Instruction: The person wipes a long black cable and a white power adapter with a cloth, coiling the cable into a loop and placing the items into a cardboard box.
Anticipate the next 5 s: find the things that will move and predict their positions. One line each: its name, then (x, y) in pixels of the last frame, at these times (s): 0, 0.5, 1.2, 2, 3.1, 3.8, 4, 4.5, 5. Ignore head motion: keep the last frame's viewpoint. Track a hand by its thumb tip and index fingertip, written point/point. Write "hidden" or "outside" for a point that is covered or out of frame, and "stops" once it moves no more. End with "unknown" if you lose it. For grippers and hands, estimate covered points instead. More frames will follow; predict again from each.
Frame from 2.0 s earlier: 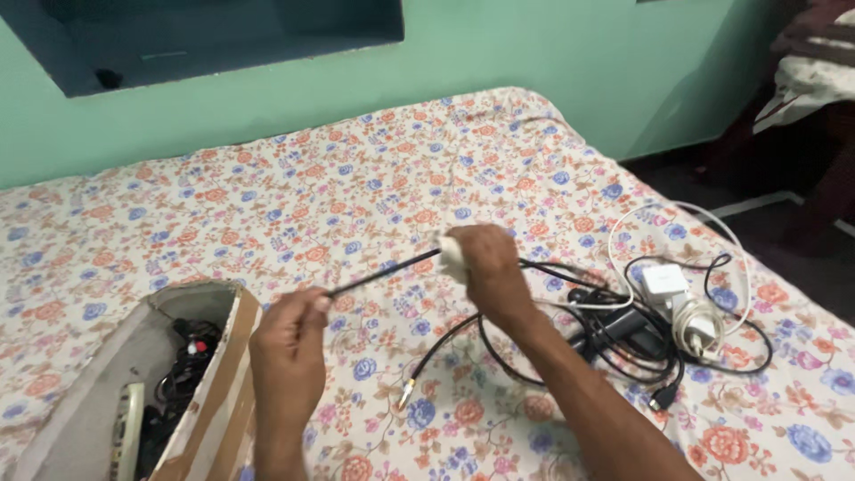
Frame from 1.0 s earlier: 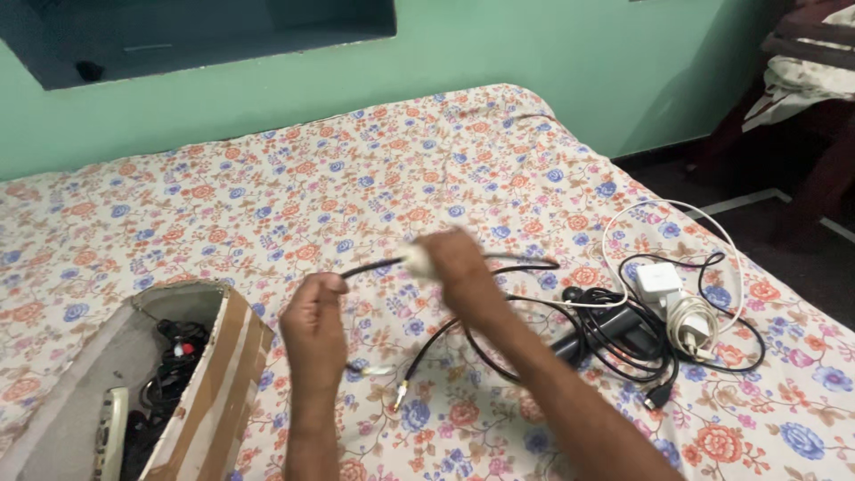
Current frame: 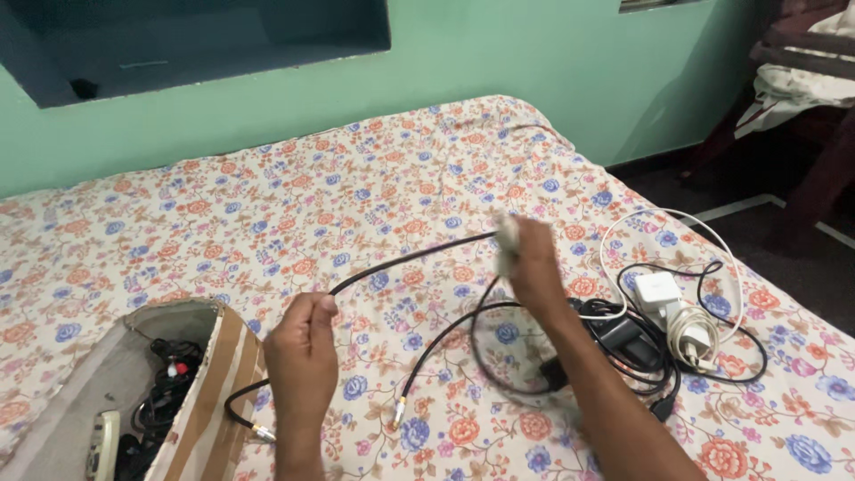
long black cable with metal plugs: (461, 242) (457, 236) (312, 274) (382, 287) (388, 280) (305, 359) (368, 282) (351, 291) (356, 284)
small off-white cloth: (505, 243) (506, 241) (413, 303) (425, 285) (468, 267) (390, 315) (458, 269) (460, 269) (505, 245)
left hand: (330, 297)/(343, 305) (317, 299)/(328, 310) (406, 311)/(389, 276) (350, 316)/(354, 304) (315, 313)/(319, 307) (365, 311)/(371, 309) (329, 308)/(336, 302) (294, 318)/(291, 306) (331, 308)/(333, 305)
right hand: (485, 238)/(485, 221) (496, 243)/(498, 202) (426, 282)/(414, 280) (413, 284)/(415, 266) (455, 261)/(458, 242) (410, 299)/(390, 284) (448, 266)/(447, 248) (454, 258)/(454, 248) (497, 240)/(497, 211)

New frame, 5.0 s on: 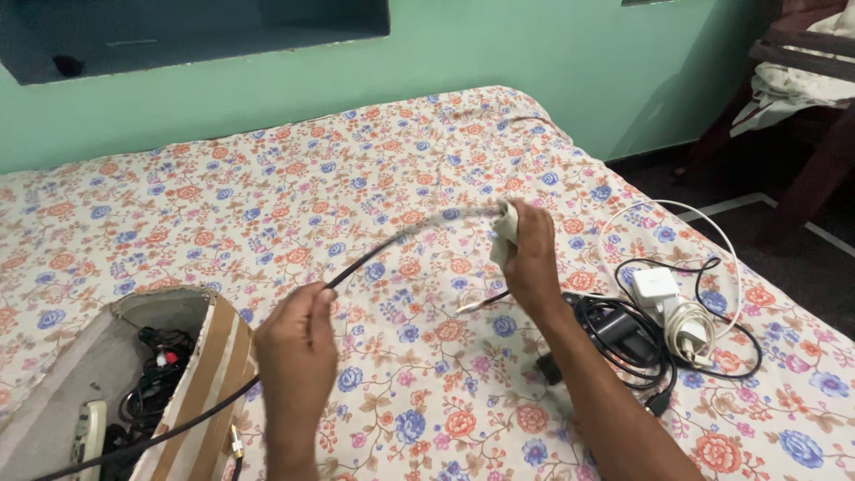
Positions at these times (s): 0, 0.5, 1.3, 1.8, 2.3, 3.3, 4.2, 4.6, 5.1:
long black cable with metal plugs: (350, 270) (351, 276) (370, 288) (355, 287) (292, 277) (374, 278) (330, 358) (411, 306) (398, 304)
small off-white cloth: (504, 232) (478, 238) (473, 252) (449, 254) (459, 303) (487, 318) stops
left hand: (324, 294)/(326, 291) (328, 297)/(329, 289) (360, 297)/(361, 294) (346, 295)/(344, 288) (259, 295)/(272, 293) (364, 306)/(368, 305) (418, 307)/(403, 298) (394, 296)/(410, 295) (370, 287)/(367, 278)
right hand: (496, 227)/(496, 197) (478, 237)/(475, 205) (462, 238)/(459, 225) (441, 258)/(443, 235) (466, 294)/(454, 279) (469, 238)/(467, 242) (419, 275)/(420, 279) (448, 257)/(441, 246) (419, 288)/(406, 268)

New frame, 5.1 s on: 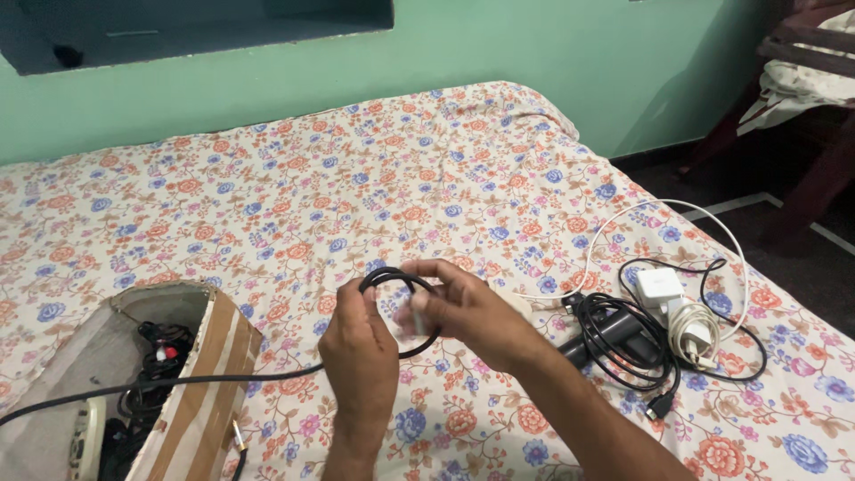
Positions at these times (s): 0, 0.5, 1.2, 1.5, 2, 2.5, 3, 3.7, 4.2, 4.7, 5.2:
long black cable with metal plugs: (398, 310) (404, 303) (305, 318) (339, 322) (341, 328) (375, 293) (410, 301) (451, 336) (377, 305) (403, 293) (438, 310)
left hand: (369, 292)/(366, 284) (368, 291)/(385, 299) (214, 306)/(230, 312) (263, 308)/(282, 304) (264, 316)/(280, 314) (296, 305)/(310, 305) (385, 300)/(398, 309) (436, 311)/(415, 303) (311, 300)/(341, 323) (342, 301)/(368, 327) (386, 306)/(387, 339)
right hand: (419, 294)/(406, 273) (447, 289)/(450, 239) (541, 239)/(541, 206) (449, 349)/(417, 322) (410, 464)/(414, 452) (417, 296)/(385, 312) (455, 263)/(430, 268) (442, 313)/(450, 310) (416, 335)/(420, 355) (450, 281)/(432, 276) (475, 249)/(439, 258)

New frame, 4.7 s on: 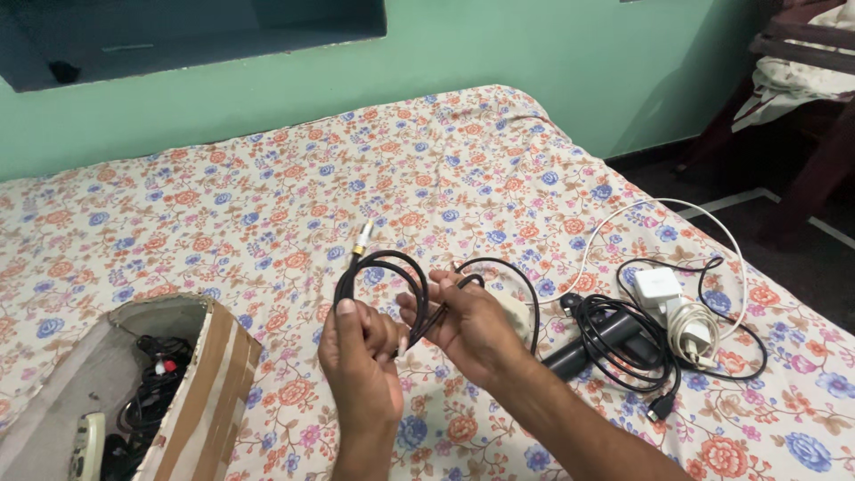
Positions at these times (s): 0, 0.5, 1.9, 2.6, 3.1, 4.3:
long black cable with metal plugs: (401, 294) (436, 311) (476, 313) (348, 286) (398, 293) (445, 332)
left hand: (339, 304)/(366, 330) (384, 307)/(385, 341) (435, 328)/(434, 300) (316, 299)/(333, 313) (359, 301)/(377, 309) (437, 344)/(397, 294)
right hand: (448, 281)/(430, 277) (471, 248)/(436, 259) (480, 304)/(493, 312) (441, 279)/(451, 294) (471, 246)/(456, 257) (443, 310)/(461, 307)

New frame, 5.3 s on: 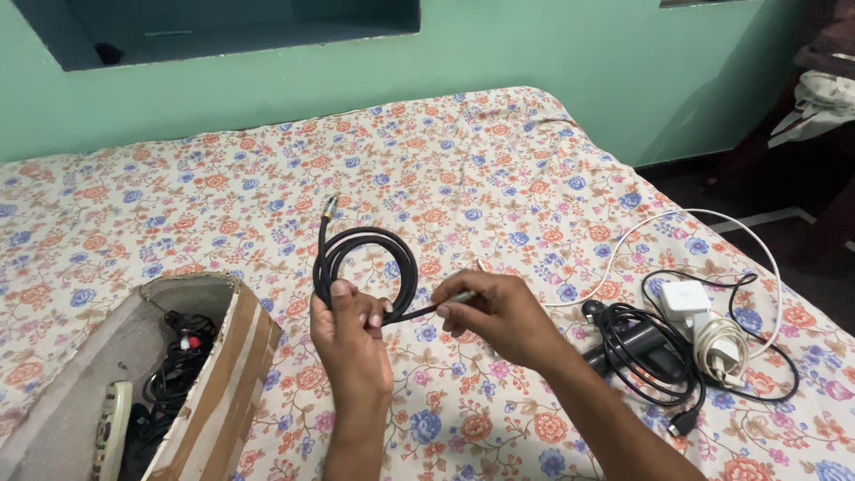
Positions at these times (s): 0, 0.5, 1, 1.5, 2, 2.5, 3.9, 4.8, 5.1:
long black cable with metal plugs: (366, 274) (386, 279) (385, 281) (370, 281) (312, 275) (382, 281) (221, 276) (195, 337) (199, 365)
left hand: (336, 282)/(346, 298) (356, 287)/(369, 299) (343, 289)/(361, 298) (320, 284)/(343, 298) (280, 289)/(294, 296) (349, 294)/(367, 302) (160, 258)/(179, 273) (172, 341)/(165, 348) (204, 338)/(189, 306)
right hand: (444, 311)/(437, 300) (444, 301)/(453, 293) (463, 269)/(435, 271) (433, 282)/(430, 281) (391, 335)/(393, 319) (400, 290)/(412, 282) (228, 250)/(242, 234) (198, 330)/(209, 317) (196, 317)/(200, 308)

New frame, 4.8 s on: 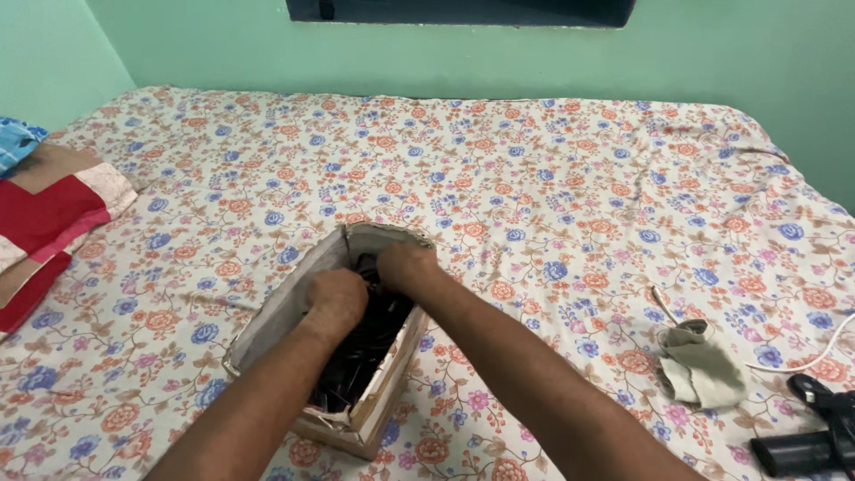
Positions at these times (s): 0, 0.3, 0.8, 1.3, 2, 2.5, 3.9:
long black cable with metal plugs: (371, 287) (377, 315) (377, 319) (367, 294) stops
small off-white cloth: (700, 367) (700, 367) (700, 367) (700, 367) outside hidden (686, 345)
white square power adapter with white cord: outside outside outside outside outside outside (561, 319)
left hand: (358, 286)/(349, 290) (393, 292)/(382, 259) (410, 300)/(391, 261) (372, 277)/(361, 284) outside outside (567, 299)/(599, 307)
right hand: (384, 283)/(391, 274) (392, 272)/(394, 264) (577, 341)/(572, 329) (708, 349)/(718, 322) (635, 444)/(637, 413) (665, 458)/(647, 439) (706, 358)/(712, 303)

